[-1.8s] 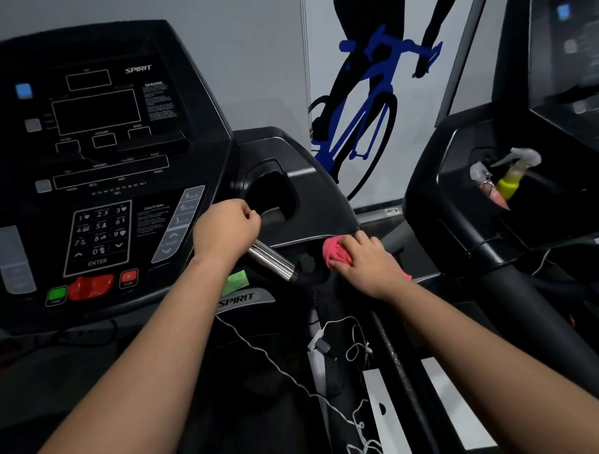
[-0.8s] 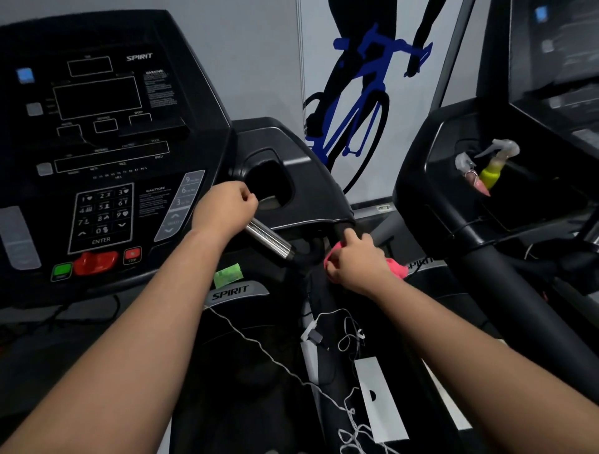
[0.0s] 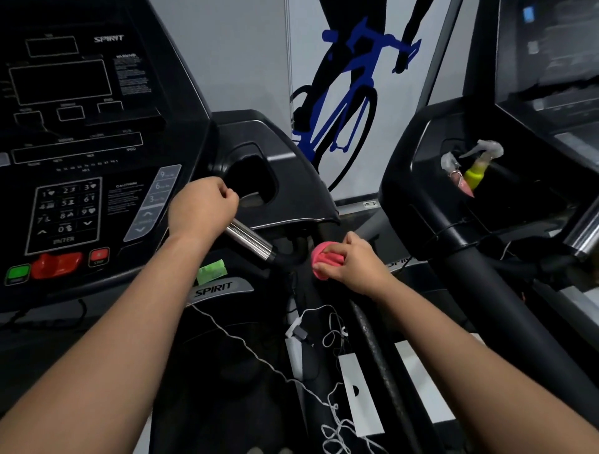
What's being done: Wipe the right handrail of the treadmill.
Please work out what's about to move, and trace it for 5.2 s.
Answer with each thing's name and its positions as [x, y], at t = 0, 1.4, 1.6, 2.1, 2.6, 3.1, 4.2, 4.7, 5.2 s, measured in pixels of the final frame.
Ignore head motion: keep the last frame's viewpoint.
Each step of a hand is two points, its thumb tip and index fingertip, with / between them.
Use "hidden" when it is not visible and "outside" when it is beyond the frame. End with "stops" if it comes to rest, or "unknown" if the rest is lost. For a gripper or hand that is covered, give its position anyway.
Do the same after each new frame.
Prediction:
pink cleaning cloth: [325, 259] [360, 253] [354, 248] [357, 264] [340, 223] [352, 249] [341, 266] [355, 256] [360, 271]
right hand: [314, 265]/[318, 256] [340, 229]/[330, 244] [341, 226]/[335, 238] [341, 227]/[336, 245] [318, 240]/[316, 241] [328, 256]/[329, 232] [341, 233]/[331, 252] [393, 246]/[374, 246] [361, 271]/[355, 277]

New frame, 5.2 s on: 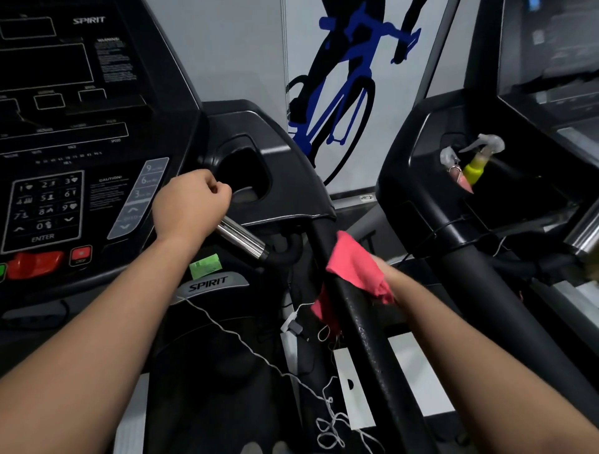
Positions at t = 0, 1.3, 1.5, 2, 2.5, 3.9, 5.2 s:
pink cleaning cloth: [356, 269] [342, 256] [346, 262] [358, 272] [322, 277] [317, 271] [337, 315]
left hand: [216, 181]/[216, 195] [218, 181]/[217, 195] [219, 183]/[217, 196] [218, 181]/[219, 196] [220, 184]/[219, 195] [211, 190]/[211, 198] [241, 217]/[209, 204]
right hand: [357, 269]/[350, 275] [321, 275]/[318, 238] [338, 279]/[332, 240] [340, 272]/[346, 245] [317, 275]/[344, 229] [312, 262]/[344, 243] [328, 320]/[365, 275]

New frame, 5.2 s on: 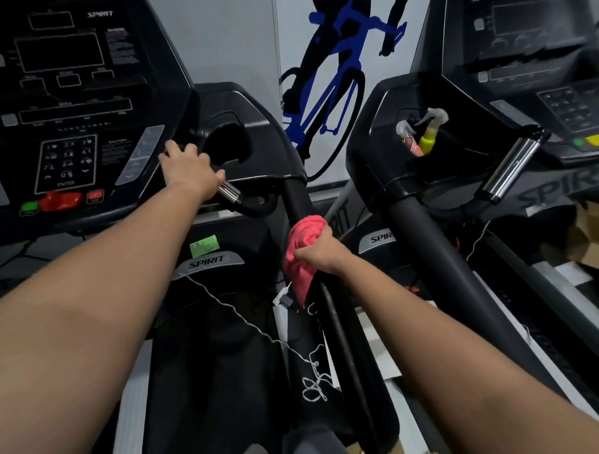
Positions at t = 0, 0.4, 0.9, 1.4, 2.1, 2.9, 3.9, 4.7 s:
pink cleaning cloth: [301, 255] [308, 279] [312, 278] [310, 285] [314, 295] [322, 314] [317, 309] [335, 347]
left hand: [222, 170]/[197, 161] [222, 172]/[197, 163] [250, 204]/[241, 193] [314, 239]/[295, 223] [318, 244]/[297, 223] [325, 250]/[308, 250] [328, 257]/[319, 264] [334, 272]/[331, 279]
right hand: [292, 255]/[327, 225] [297, 272]/[326, 255] [303, 281]/[338, 255] [297, 273]/[323, 231] [303, 292]/[337, 251] [314, 301]/[345, 282] [307, 308]/[347, 261] [333, 333]/[330, 325]

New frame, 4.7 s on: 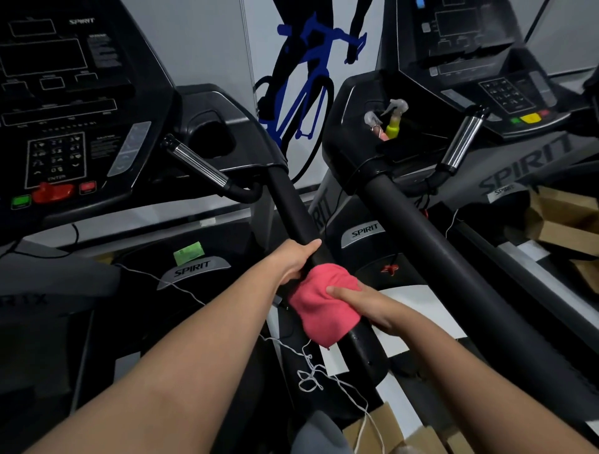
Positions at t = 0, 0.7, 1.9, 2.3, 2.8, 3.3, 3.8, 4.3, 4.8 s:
pink cleaning cloth: [326, 302] [343, 283] [322, 287] [312, 268] [324, 308] [318, 291] [354, 320] [341, 315] [350, 343]
left hand: [320, 240]/[318, 250] [322, 238]/[314, 253] [322, 239]/[306, 248] [325, 244]/[322, 260] [318, 245]/[315, 253] [321, 244]/[332, 266] [322, 243]/[330, 268] [325, 250]/[324, 271] [343, 265]/[335, 277]
right hand: [323, 289]/[320, 285] [324, 329]/[322, 277] [320, 256]/[314, 280] [303, 267]/[333, 239] [318, 317]/[319, 257] [306, 277]/[333, 267] [344, 347]/[357, 303] [333, 342]/[346, 284] [358, 384]/[375, 311]

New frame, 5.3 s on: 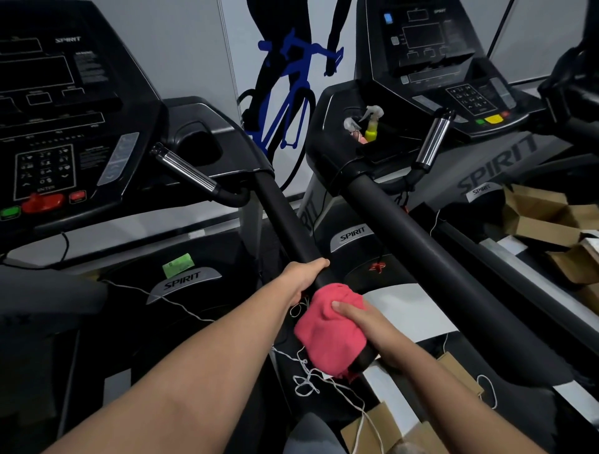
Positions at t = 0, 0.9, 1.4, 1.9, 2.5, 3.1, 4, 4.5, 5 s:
pink cleaning cloth: [331, 330] [334, 280] [300, 255] [318, 269] [308, 280] [279, 209] [275, 225] [270, 212] [263, 198]
left hand: [330, 259]/[320, 272] [311, 247]/[304, 275] [272, 238]/[286, 253] [287, 231]/[280, 239] [289, 235]/[281, 236] [259, 227]/[265, 228] [196, 160]/[181, 180] [191, 160]/[148, 176] [192, 160]/[146, 177]
right hand: [327, 304]/[325, 300] [310, 307]/[317, 259] [294, 239]/[293, 247] [327, 260]/[319, 276] [290, 276]/[303, 229] [267, 221]/[269, 180] [269, 219]/[274, 221] [265, 216]/[280, 183] [258, 183]/[258, 186]

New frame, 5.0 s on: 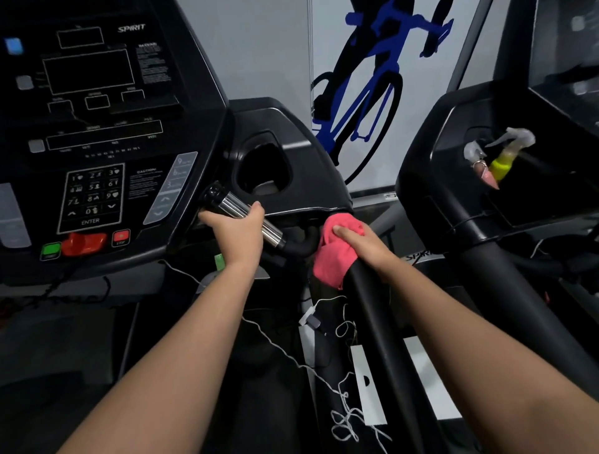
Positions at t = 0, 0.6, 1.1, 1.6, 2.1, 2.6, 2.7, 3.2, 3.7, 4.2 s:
pink cleaning cloth: [337, 249] [362, 287] [362, 273] [334, 215] [327, 172] [323, 171] [319, 163] [293, 127] [267, 109] [233, 174]
left hand: [256, 200]/[199, 214] [258, 202]/[200, 212] [262, 203]/[201, 213] [259, 205]/[205, 216] [259, 204]/[216, 208] [220, 179]/[226, 179] [204, 163]/[225, 175] [211, 136]/[206, 129] [199, 136]/[203, 126] [201, 137]/[203, 129]
right hand: [333, 230]/[332, 230] [341, 346]/[346, 339] [328, 300]/[341, 254] [324, 218]/[342, 204] [289, 175]/[303, 165] [298, 178]/[306, 160] [293, 170]/[302, 156] [262, 136]/[274, 114] [239, 127]/[245, 98] [231, 184]/[230, 174]

